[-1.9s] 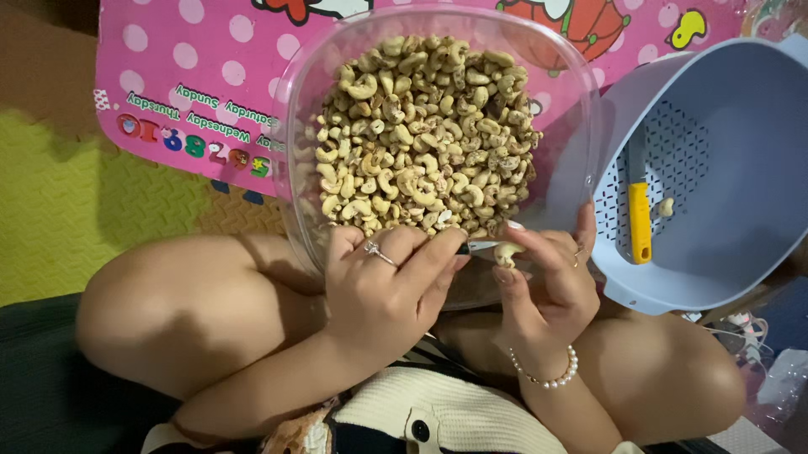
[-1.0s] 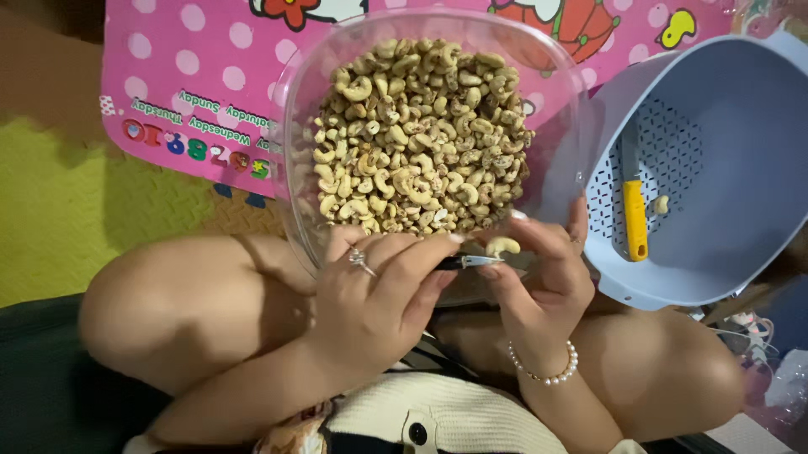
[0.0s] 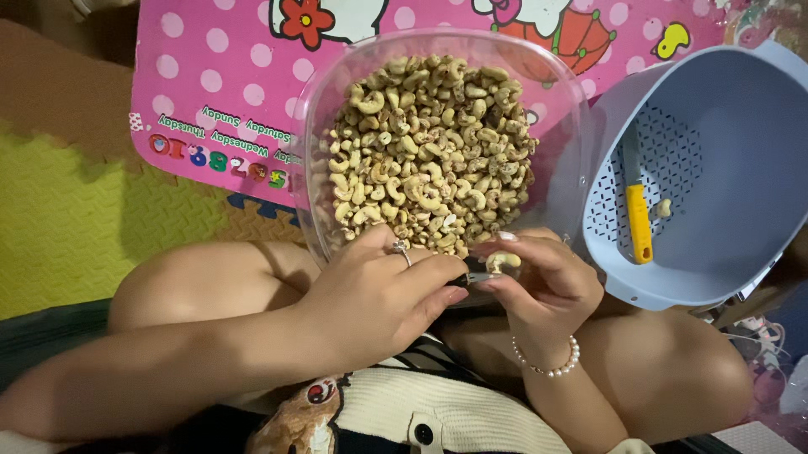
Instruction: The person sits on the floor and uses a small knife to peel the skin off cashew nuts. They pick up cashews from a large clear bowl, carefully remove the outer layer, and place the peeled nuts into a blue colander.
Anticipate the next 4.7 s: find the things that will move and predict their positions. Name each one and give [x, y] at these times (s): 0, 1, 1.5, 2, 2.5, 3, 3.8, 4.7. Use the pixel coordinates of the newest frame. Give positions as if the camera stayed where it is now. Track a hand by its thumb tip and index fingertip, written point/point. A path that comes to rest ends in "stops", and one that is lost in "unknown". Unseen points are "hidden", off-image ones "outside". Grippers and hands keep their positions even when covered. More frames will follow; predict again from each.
cashew nut: [502, 261] [501, 258] [501, 264] [495, 261] [494, 264] [490, 265] stops
left hand: [461, 293]/[458, 273] [461, 284]/[461, 262] [461, 290]/[459, 271] [459, 290]/[459, 273] [457, 289]/[461, 270] [457, 282]/[452, 267] [451, 270]/[453, 253] [455, 275]/[447, 264]
right hand: [479, 278]/[502, 238] [483, 270]/[512, 241] [477, 277]/[513, 252] [481, 278]/[503, 241] [480, 273]/[501, 238] [477, 270]/[496, 243] [477, 265]/[491, 236] [470, 271]/[486, 241]

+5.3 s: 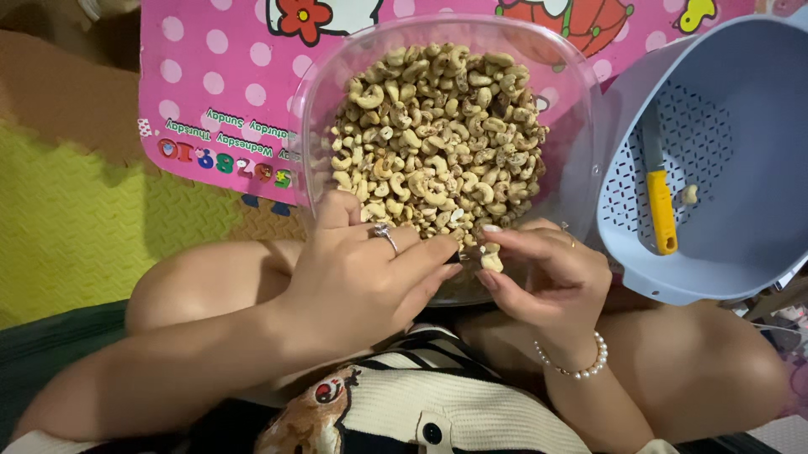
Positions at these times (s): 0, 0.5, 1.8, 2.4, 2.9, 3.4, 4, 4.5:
small black-handled knife: [457, 257] [458, 260] [373, 204] [405, 200] [479, 243] [469, 242] [448, 250] [448, 246]
cashew nut: [490, 257] [487, 257] [735, 162] stops
cashew nut: hidden hidden hidden [501, 213] [504, 216] [494, 236] [479, 241] [478, 240]
left hand: [452, 263]/[457, 237] [447, 262]/[454, 238] [334, 210]/[341, 221] [387, 207]/[404, 185] [460, 254]/[478, 231] [449, 246]/[461, 233] [449, 259]/[448, 235] [445, 253]/[444, 235]
right hand: [478, 264]/[492, 230] [470, 267]/[488, 230] [462, 214]/[452, 204] [505, 220]/[504, 209] [517, 227]/[497, 193] [483, 252]/[497, 209] [473, 240]/[487, 225] [476, 236]/[485, 221]

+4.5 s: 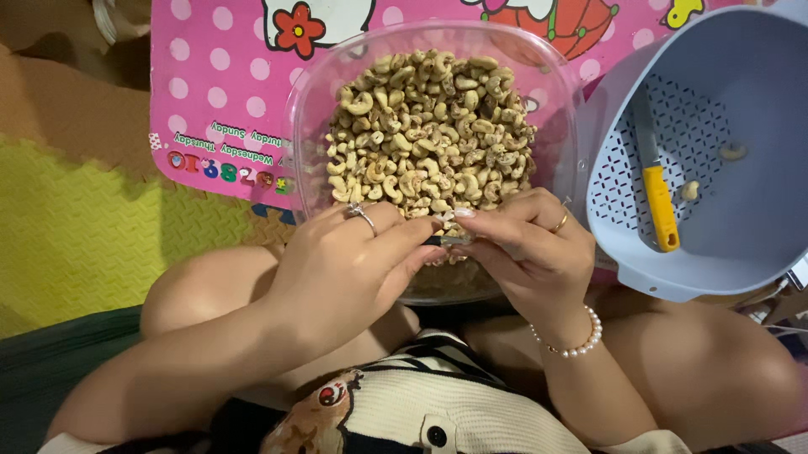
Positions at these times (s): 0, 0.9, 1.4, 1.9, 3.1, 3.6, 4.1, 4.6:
left hand: [432, 248]/[429, 231] [429, 245]/[429, 226] [432, 239]/[430, 221] [434, 242]/[433, 226] [439, 231]/[430, 212] [433, 233]/[430, 216] [439, 235]/[430, 217] [430, 236]/[429, 216]
right hand: [463, 231]/[469, 216] [463, 233]/[468, 214] [452, 246]/[464, 205] [465, 236]/[470, 208] [449, 243]/[466, 203] [449, 244]/[464, 203] [449, 246]/[467, 205] [455, 242]/[466, 207]

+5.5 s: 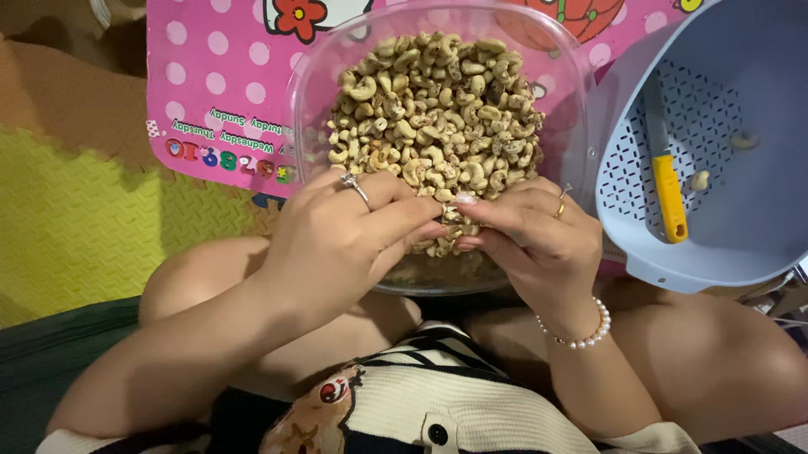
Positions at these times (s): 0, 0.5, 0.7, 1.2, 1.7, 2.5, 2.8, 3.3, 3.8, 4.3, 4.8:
small black-handled knife: [439, 221] [439, 218] [441, 220] [438, 222] [438, 220] [435, 227] [425, 214] [427, 233] [435, 237] [431, 236] [430, 232]
cashew nut: [468, 223] [470, 221] [471, 221] [466, 225] [468, 224] [461, 229] [486, 217] [513, 223] [510, 221] stops
left hand: [433, 226]/[437, 216] [433, 225]/[435, 211] [446, 222]/[435, 205] [435, 226]/[430, 217] [434, 224]/[429, 214] [429, 232]/[431, 223] [423, 221]/[428, 206] [452, 233]/[452, 220] [456, 236]/[460, 222] [453, 234]/[458, 222] [444, 226]/[457, 217]
right hand: [461, 232]/[468, 205] [464, 226]/[472, 204] [462, 238]/[474, 199] [462, 230]/[467, 210] [463, 226]/[469, 210] [461, 231]/[461, 216] [472, 227]/[503, 214] [520, 210]/[516, 218] [509, 211]/[526, 221] stops

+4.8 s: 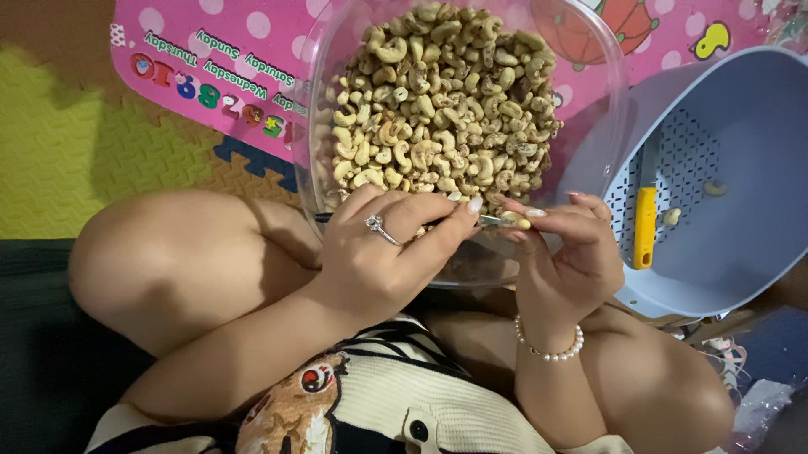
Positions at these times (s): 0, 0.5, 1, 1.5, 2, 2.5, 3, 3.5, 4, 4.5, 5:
left hand: [460, 217]/[477, 210] [466, 222]/[472, 212] [460, 214]/[472, 208] [474, 226]/[477, 211] [470, 220]/[474, 209] [468, 224]/[471, 211] [468, 220]/[473, 210] [465, 225]/[468, 211] [472, 224]/[472, 213] stops

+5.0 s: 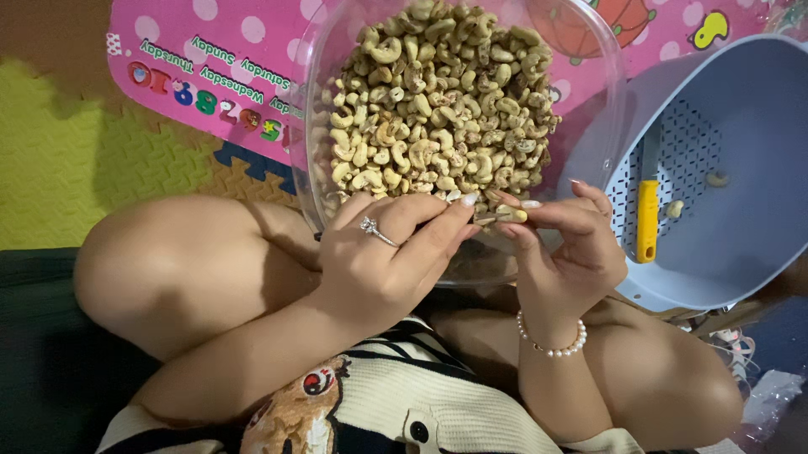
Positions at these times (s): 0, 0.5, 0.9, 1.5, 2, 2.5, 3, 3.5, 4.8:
small black-handled knife: [446, 219] [406, 187] [339, 211] [329, 215] [381, 213] [468, 246] [464, 238] [450, 237] [415, 231]
cashew nut: [511, 214] [546, 209] [720, 198] [616, 217] stops
cashew nut: hidden hidden hidden hidden hidden [531, 250] [534, 242] [553, 225] [726, 115]
left hand: [472, 226]/[467, 206] [411, 187]/[403, 176] [346, 213]/[338, 196] [338, 219]/[330, 202] [390, 219]/[386, 200] [466, 250]/[473, 230] [458, 241]/[463, 225] [445, 245]/[454, 226] [416, 237]/[422, 216]
right hand: [508, 215]/[532, 218] [555, 208]/[557, 199] [695, 218]/[739, 187] [497, 179]/[480, 158] [492, 159]/[486, 155] [495, 249]/[555, 211] [491, 242]/[543, 206] [532, 225]/[538, 195] [489, 179]/[489, 158]

